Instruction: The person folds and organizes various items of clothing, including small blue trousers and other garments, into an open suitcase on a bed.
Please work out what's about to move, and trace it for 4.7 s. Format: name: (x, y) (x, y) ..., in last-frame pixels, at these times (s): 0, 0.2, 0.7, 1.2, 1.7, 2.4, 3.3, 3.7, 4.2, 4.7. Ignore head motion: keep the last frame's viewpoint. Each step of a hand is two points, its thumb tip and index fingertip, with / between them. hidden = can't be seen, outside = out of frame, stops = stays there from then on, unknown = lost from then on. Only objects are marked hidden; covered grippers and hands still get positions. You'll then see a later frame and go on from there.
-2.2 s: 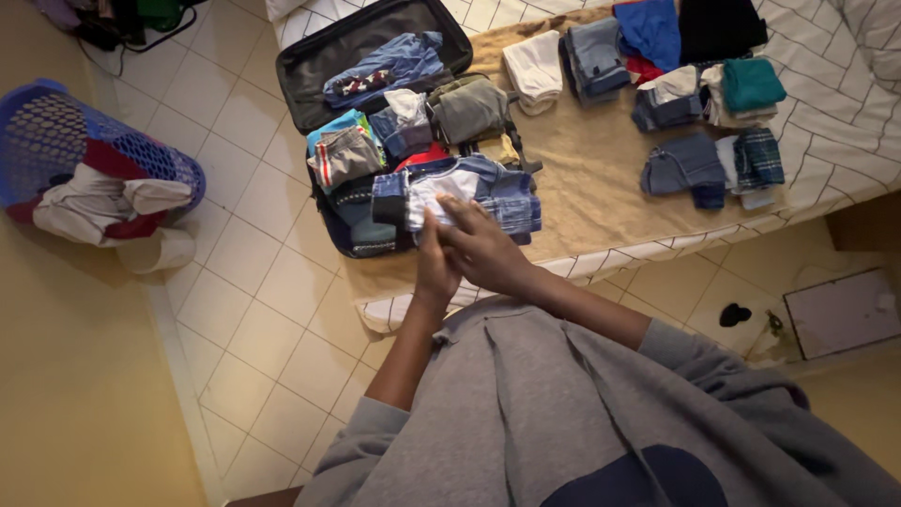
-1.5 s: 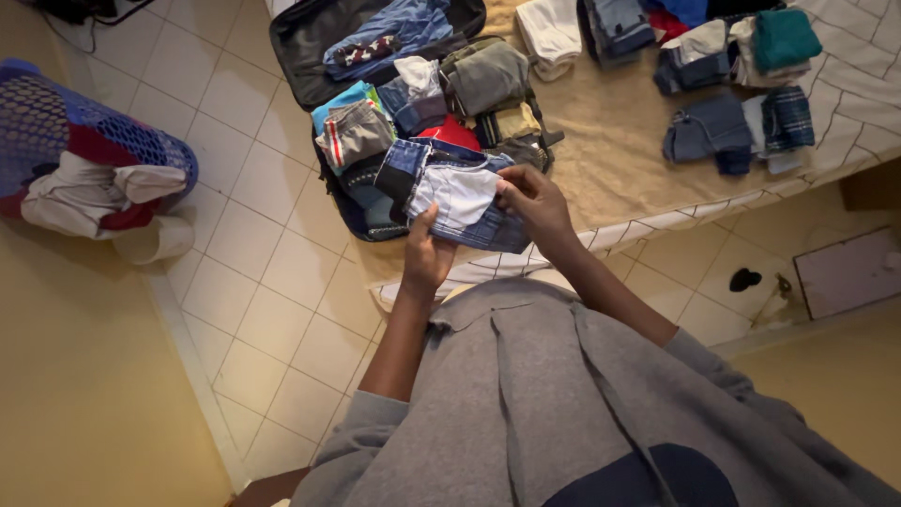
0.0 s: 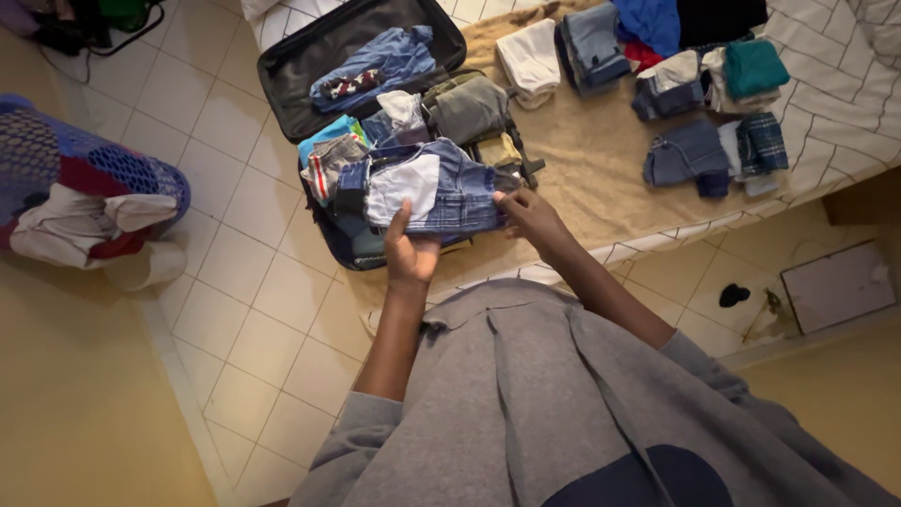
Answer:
small blue denim trousers with white pocket: (422, 190) (413, 192) (405, 206) (412, 203) (416, 201) (411, 201) (462, 207) (461, 203) (463, 211) (469, 213)
left hand: (408, 205)/(410, 189) (408, 213)/(406, 196) (387, 227)/(394, 203) (412, 232)/(413, 223) (417, 230)/(419, 215) (370, 220)/(396, 194) (448, 222)/(416, 190) (456, 221)/(443, 203) (452, 219)/(438, 221) (458, 222)/(443, 220)
right hand: (499, 195)/(500, 208) (494, 199)/(490, 208) (484, 196)/(481, 200) (495, 179)/(480, 182) (499, 176)/(487, 176) (491, 194)/(485, 183) (483, 215)/(481, 184) (479, 217)/(479, 190) (478, 217)/(470, 194) (475, 221)/(469, 200)

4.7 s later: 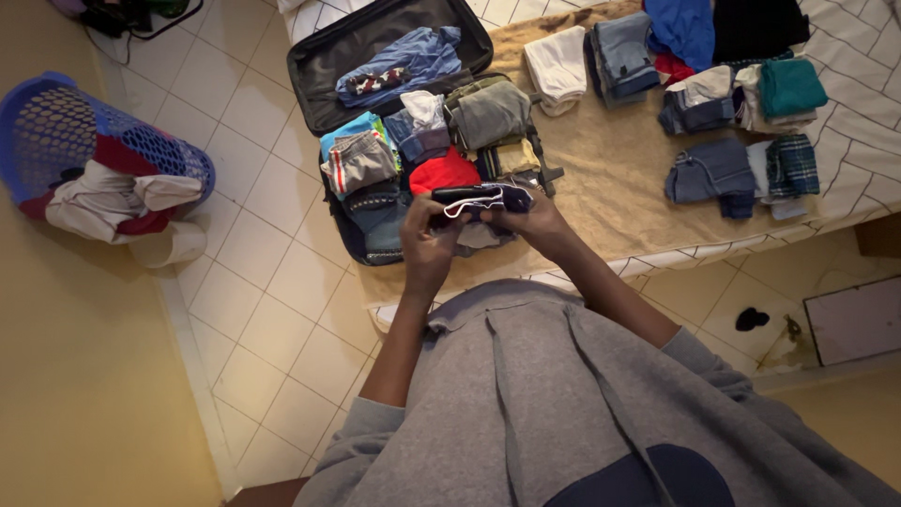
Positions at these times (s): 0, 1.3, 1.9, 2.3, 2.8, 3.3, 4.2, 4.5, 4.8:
left hand: (467, 216)/(452, 214) (466, 213)/(462, 207) (451, 206)/(447, 205) (453, 209)/(444, 212) (461, 212)/(456, 193) (465, 207)/(456, 202) (464, 208)/(461, 205) (469, 209)/(462, 203) (478, 214)/(462, 199)
right hand: (484, 217)/(480, 196) (485, 213)/(481, 197) (490, 199)/(498, 192) (484, 209)/(489, 192) (485, 206)/(487, 194) stops

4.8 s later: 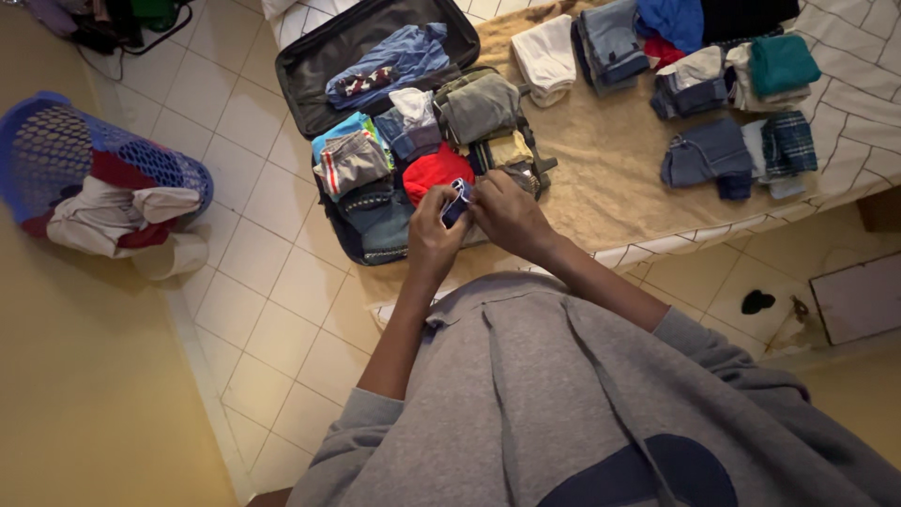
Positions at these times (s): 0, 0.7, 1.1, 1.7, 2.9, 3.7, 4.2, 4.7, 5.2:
small blue denim trousers with white pocket: (459, 208) (471, 215) (477, 226) (474, 225) (476, 222) (474, 216) (485, 214) (485, 212) (483, 207)
left hand: (469, 212)/(453, 197) (466, 209)/(461, 195) (475, 213)/(470, 200) (474, 218)/(469, 202) (468, 219)/(465, 205) (472, 220)/(468, 206) (475, 210)/(469, 193) (496, 226)/(471, 211) (499, 219)/(475, 211)
right hand: (472, 207)/(477, 196) (475, 215)/(473, 193) (481, 218)/(477, 200) (479, 217)/(481, 209) (484, 214)/(482, 202) (483, 211)/(487, 186) (483, 221)/(484, 187) (485, 227)/(479, 186) (490, 228)/(474, 180)

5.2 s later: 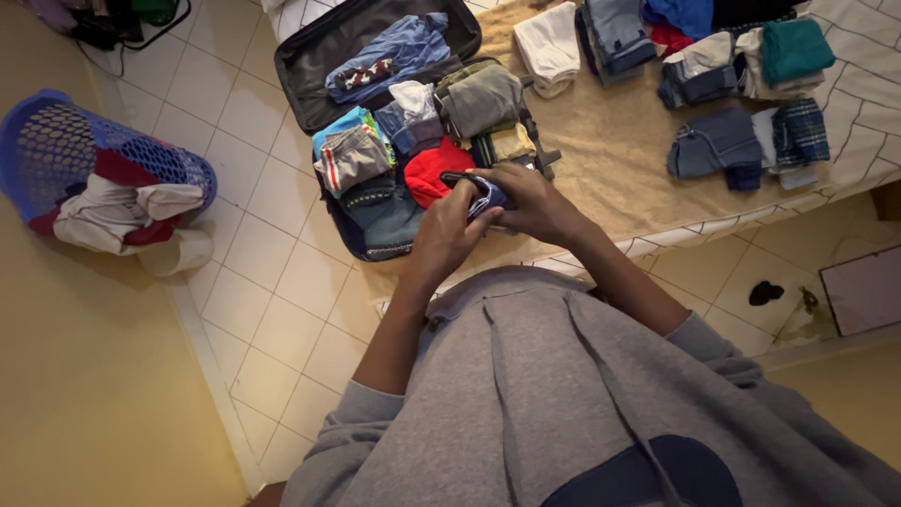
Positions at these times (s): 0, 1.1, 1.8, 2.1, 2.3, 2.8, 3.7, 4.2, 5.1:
small blue denim trousers with white pocket: (483, 197) (517, 180) (507, 174) (504, 182) (503, 190) (463, 183) (465, 182) (494, 181) (497, 185)
left hand: (500, 210)/(475, 201) (499, 221)/(477, 166) (498, 202)/(480, 156) (476, 188)/(492, 182) (469, 180)/(491, 194) (445, 194)/(438, 169) (432, 177)/(441, 163) (476, 191)/(478, 172) (476, 178)/(470, 178)
right hand: (491, 219)/(474, 170) (529, 179)/(524, 149) (535, 162)/(509, 155) (530, 181)/(505, 166) (524, 183)/(503, 172) (540, 173)/(525, 158) (555, 148)/(530, 157) (521, 176)/(507, 163) (507, 195)/(503, 174)

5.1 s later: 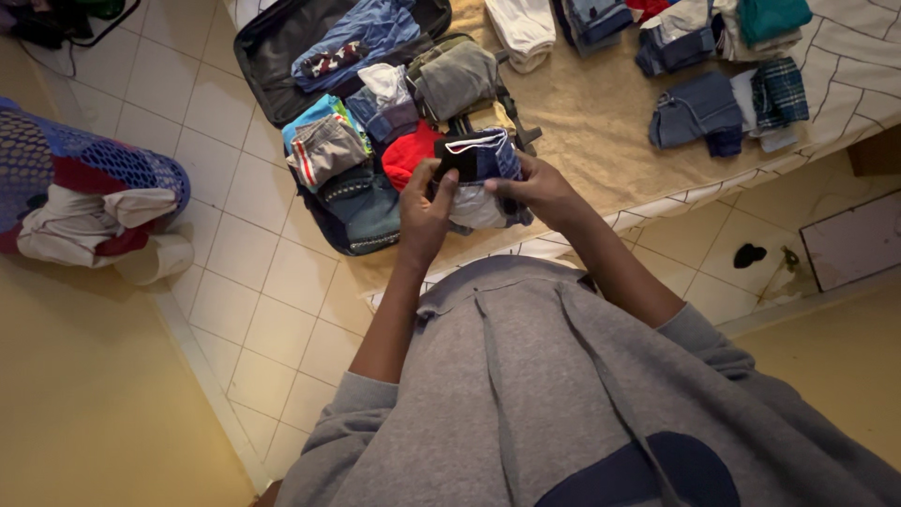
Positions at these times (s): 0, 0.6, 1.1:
small blue denim trousers with white pocket: (479, 176) (470, 198) (460, 216)
left hand: (456, 171)/(450, 170) (418, 174)/(468, 190) (434, 184)/(448, 182)
right hand: (489, 186)/(484, 163) (480, 249)/(461, 218) (473, 279)/(454, 251)

